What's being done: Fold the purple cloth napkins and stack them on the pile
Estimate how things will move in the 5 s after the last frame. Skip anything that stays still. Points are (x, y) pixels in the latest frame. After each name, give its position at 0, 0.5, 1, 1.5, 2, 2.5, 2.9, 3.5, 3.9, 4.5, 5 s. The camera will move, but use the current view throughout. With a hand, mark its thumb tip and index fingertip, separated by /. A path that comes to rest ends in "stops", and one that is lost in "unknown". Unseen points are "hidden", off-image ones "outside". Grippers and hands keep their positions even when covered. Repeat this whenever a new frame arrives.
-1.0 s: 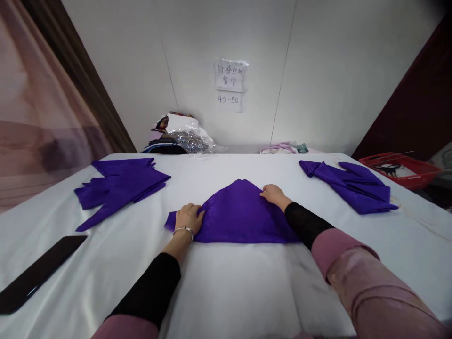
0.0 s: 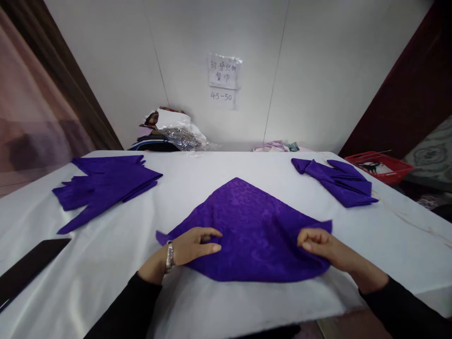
purple cloth napkin: (246, 235) (246, 247) (226, 187) (227, 195) (230, 202) (231, 221) (254, 231) (258, 253) (263, 167) (268, 198) (251, 240)
left hand: (220, 246)/(223, 236) (204, 214)/(200, 210) (184, 167)/(174, 161) (215, 220)/(215, 208) (222, 241)/(225, 244) (239, 284)/(244, 288) (193, 269)/(207, 265) (174, 265)/(175, 271) (196, 120)/(196, 118) (175, 188)/(183, 185) (165, 238)/(180, 227)
right hand: (302, 247)/(302, 251) (289, 211)/(287, 205) (272, 164)/(272, 155) (259, 213)/(255, 200) (258, 231)/(253, 207) (268, 258)/(264, 262) (329, 278)/(319, 273) (344, 258)/(346, 260) (344, 132)/(346, 134) unknown

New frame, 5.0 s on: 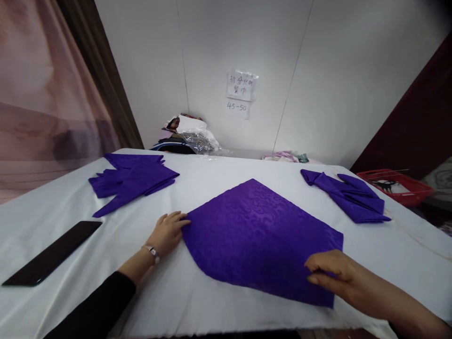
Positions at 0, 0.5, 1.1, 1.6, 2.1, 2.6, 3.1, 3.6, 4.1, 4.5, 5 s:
purple cloth napkin: (260, 241) (261, 222) (244, 214) (241, 212) (243, 211) (247, 212) (244, 211) (243, 210) (244, 209) stops
left hand: (179, 232)/(193, 223) (222, 236)/(226, 231) (200, 216)/(201, 210) (192, 212)/(191, 207) (187, 212)/(185, 208) (187, 212)/(187, 208) (187, 211)/(186, 205) (187, 212)/(185, 205) (187, 212)/(185, 209) (188, 213)/(185, 220) (182, 212)/(178, 216)
right hand: (308, 274)/(313, 284) (274, 188)/(274, 189) (258, 183)/(258, 184) (256, 179)/(256, 182) (256, 179)/(255, 180) (234, 198)/(233, 189) (234, 191)/(230, 194) (234, 188)/(230, 190) (232, 196)/(229, 189) (252, 207)/(251, 197) (300, 222)/(300, 213)

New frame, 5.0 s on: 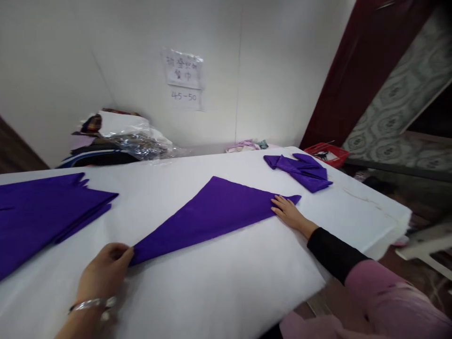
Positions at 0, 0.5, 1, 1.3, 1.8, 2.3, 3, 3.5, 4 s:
purple cloth napkin: (218, 211) (216, 211) (215, 211) (216, 211) (214, 211) (216, 211) (219, 214) (226, 214) (228, 214)
right hand: (272, 208)/(271, 200) (259, 226)/(255, 207) (264, 235)/(259, 215) (274, 226)/(272, 209) (290, 215)/(292, 205) (293, 210)/(297, 202) (261, 224)/(257, 208) (254, 237)/(248, 221) unknown

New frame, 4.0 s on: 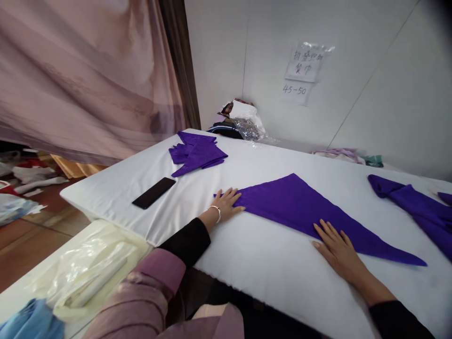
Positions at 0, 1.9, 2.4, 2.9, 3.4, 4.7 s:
purple cloth napkin: (297, 205) (308, 226) (313, 229) (316, 227) (314, 226) (312, 224)
left hand: (244, 207)/(241, 193) (299, 247)/(300, 241) (285, 203)/(286, 217) (285, 203)/(277, 200) (290, 198)/(283, 201) (277, 191)/(276, 187)

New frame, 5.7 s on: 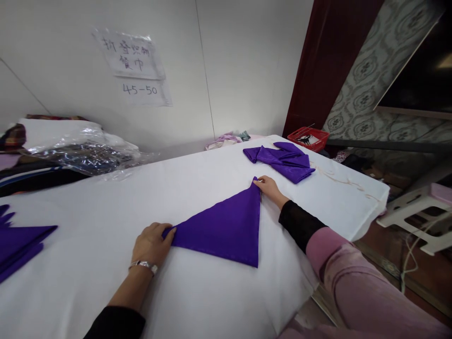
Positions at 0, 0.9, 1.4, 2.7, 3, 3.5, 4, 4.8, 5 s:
purple cloth napkin: (227, 229) (229, 229) (228, 227) (227, 228) (222, 231) (199, 245) (190, 246) stops
left hand: (174, 228)/(173, 228) (173, 229)/(172, 228) (174, 228)/(173, 228) (172, 228)/(173, 229) (163, 226)/(164, 230) (156, 226)/(151, 221) (225, 262)/(224, 237) stops
right hand: (254, 181)/(257, 182) (255, 183)/(257, 188) (256, 174)/(258, 181) (259, 183)/(259, 184) (258, 186)/(257, 188) (249, 198)/(245, 197) (251, 198)/(248, 196) (225, 234)/(222, 213) (233, 225)/(231, 207)

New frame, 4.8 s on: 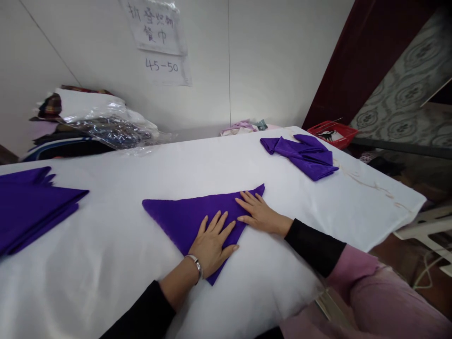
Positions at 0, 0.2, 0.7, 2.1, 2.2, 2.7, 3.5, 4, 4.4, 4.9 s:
purple cloth napkin: (201, 223) (202, 223) (220, 225) (216, 225) (215, 224) (210, 217) (201, 226) (199, 227) (202, 230) (197, 230)
left hand: (237, 245)/(237, 222) (236, 245)/(236, 222) (218, 226)/(210, 208) (190, 210)/(181, 200) (222, 229)/(212, 212) (207, 260)/(220, 240) (154, 270)/(176, 247) (206, 263)/(215, 245) (167, 270)/(176, 254) (148, 272)/(160, 260)
right hand: (238, 220)/(236, 199) (246, 213)/(245, 194) (253, 209)/(251, 195) (250, 209)/(250, 194) (250, 208)/(250, 194) (250, 213)/(251, 197) (265, 235)/(251, 233) (266, 235)/(251, 234) (268, 244)/(256, 234) (257, 257)/(247, 239)

